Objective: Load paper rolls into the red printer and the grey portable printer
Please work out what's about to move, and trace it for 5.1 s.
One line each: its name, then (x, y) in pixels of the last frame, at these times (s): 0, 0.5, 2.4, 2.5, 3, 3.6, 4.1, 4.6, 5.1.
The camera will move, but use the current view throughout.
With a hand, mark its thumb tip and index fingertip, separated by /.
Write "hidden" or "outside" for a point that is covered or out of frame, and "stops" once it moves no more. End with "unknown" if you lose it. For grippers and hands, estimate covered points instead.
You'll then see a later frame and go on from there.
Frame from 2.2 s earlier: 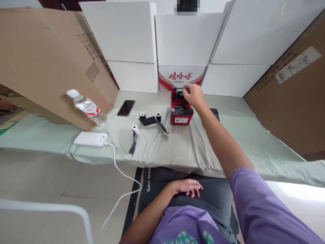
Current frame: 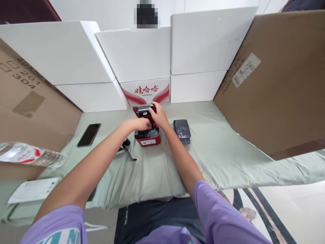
left hand: (149, 129)/(149, 132) (152, 123)/(150, 130) unknown
right hand: (148, 107)/(148, 103) (148, 107)/(148, 103) (155, 122)/(156, 116) (156, 122)/(156, 116) (155, 123)/(155, 117) (186, 119)/(184, 116) (186, 119)/(185, 115) (187, 119)/(187, 115) (184, 126)/(184, 118)

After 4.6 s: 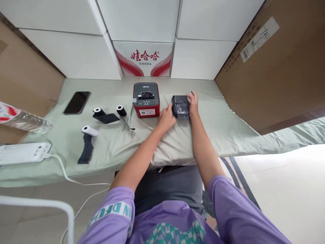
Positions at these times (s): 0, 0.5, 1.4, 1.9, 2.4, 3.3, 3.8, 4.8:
white paper roll with dark tail: (89, 131) (89, 131) (89, 131) (89, 131) (89, 131) (89, 131) (89, 131) (154, 96)
black paper roll with printed tail: hidden hidden (180, 96) (179, 97) (172, 91) (143, 71) (125, 98) (102, 132)
right hand: (190, 93)/(189, 91) (186, 101)/(186, 93) (190, 93)/(186, 92) (183, 96)/(179, 97) unknown

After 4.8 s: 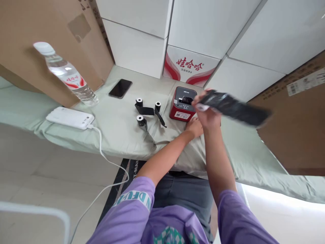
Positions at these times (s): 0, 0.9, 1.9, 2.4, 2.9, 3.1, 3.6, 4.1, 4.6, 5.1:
white paper roll with dark tail: (204, 104) (212, 110) hidden hidden hidden hidden hidden hidden hidden hidden
left hand: (203, 124)/(203, 120) (201, 127)/(202, 118) (201, 128)/(202, 118) (201, 128)/(202, 118) (202, 128)/(202, 114) (201, 125)/(208, 113) (206, 112)/(203, 108) unknown
right hand: (207, 95)/(194, 88) (213, 113)/(210, 109) (222, 106)/(219, 106) (217, 114)/(216, 105) (216, 116)/(221, 103) (216, 116)/(221, 104) (218, 116)/(218, 106) (217, 115)/(218, 106) (220, 113)/(218, 107) (221, 112)/(220, 108)

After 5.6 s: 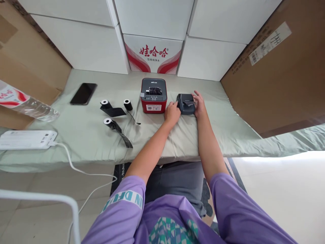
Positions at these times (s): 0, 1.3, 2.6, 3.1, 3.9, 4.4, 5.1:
left hand: (176, 108)/(178, 102) (175, 107)/(178, 101) (177, 104)/(179, 95) (176, 106)/(178, 101) (178, 103)/(180, 95) (140, 71)/(136, 65) (142, 96)/(144, 87)

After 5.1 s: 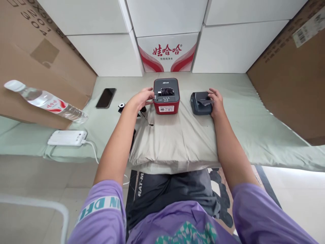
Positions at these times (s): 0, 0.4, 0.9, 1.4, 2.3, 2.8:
thin black paper roll: hidden (165, 85) (166, 84) (167, 90) (149, 79) (102, 110)
left hand: (155, 97)/(157, 88) (157, 97)/(157, 89) (157, 91)/(163, 86) (166, 90)/(170, 85) (151, 80)/(153, 75) (102, 110)/(105, 107)

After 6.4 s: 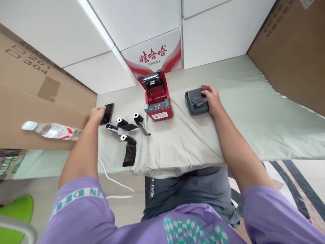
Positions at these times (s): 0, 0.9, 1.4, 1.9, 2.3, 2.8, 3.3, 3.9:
black paper roll: (138, 118) (133, 106) (151, 90) (141, 91) (149, 94) (155, 94) (156, 92) hidden
left hand: (109, 107)/(103, 111) (133, 110)/(131, 105) (153, 96)/(147, 92) (149, 98)/(144, 88) (150, 99)/(149, 93) (153, 99)/(158, 94) (156, 90)/(154, 97) (160, 90)/(158, 96)

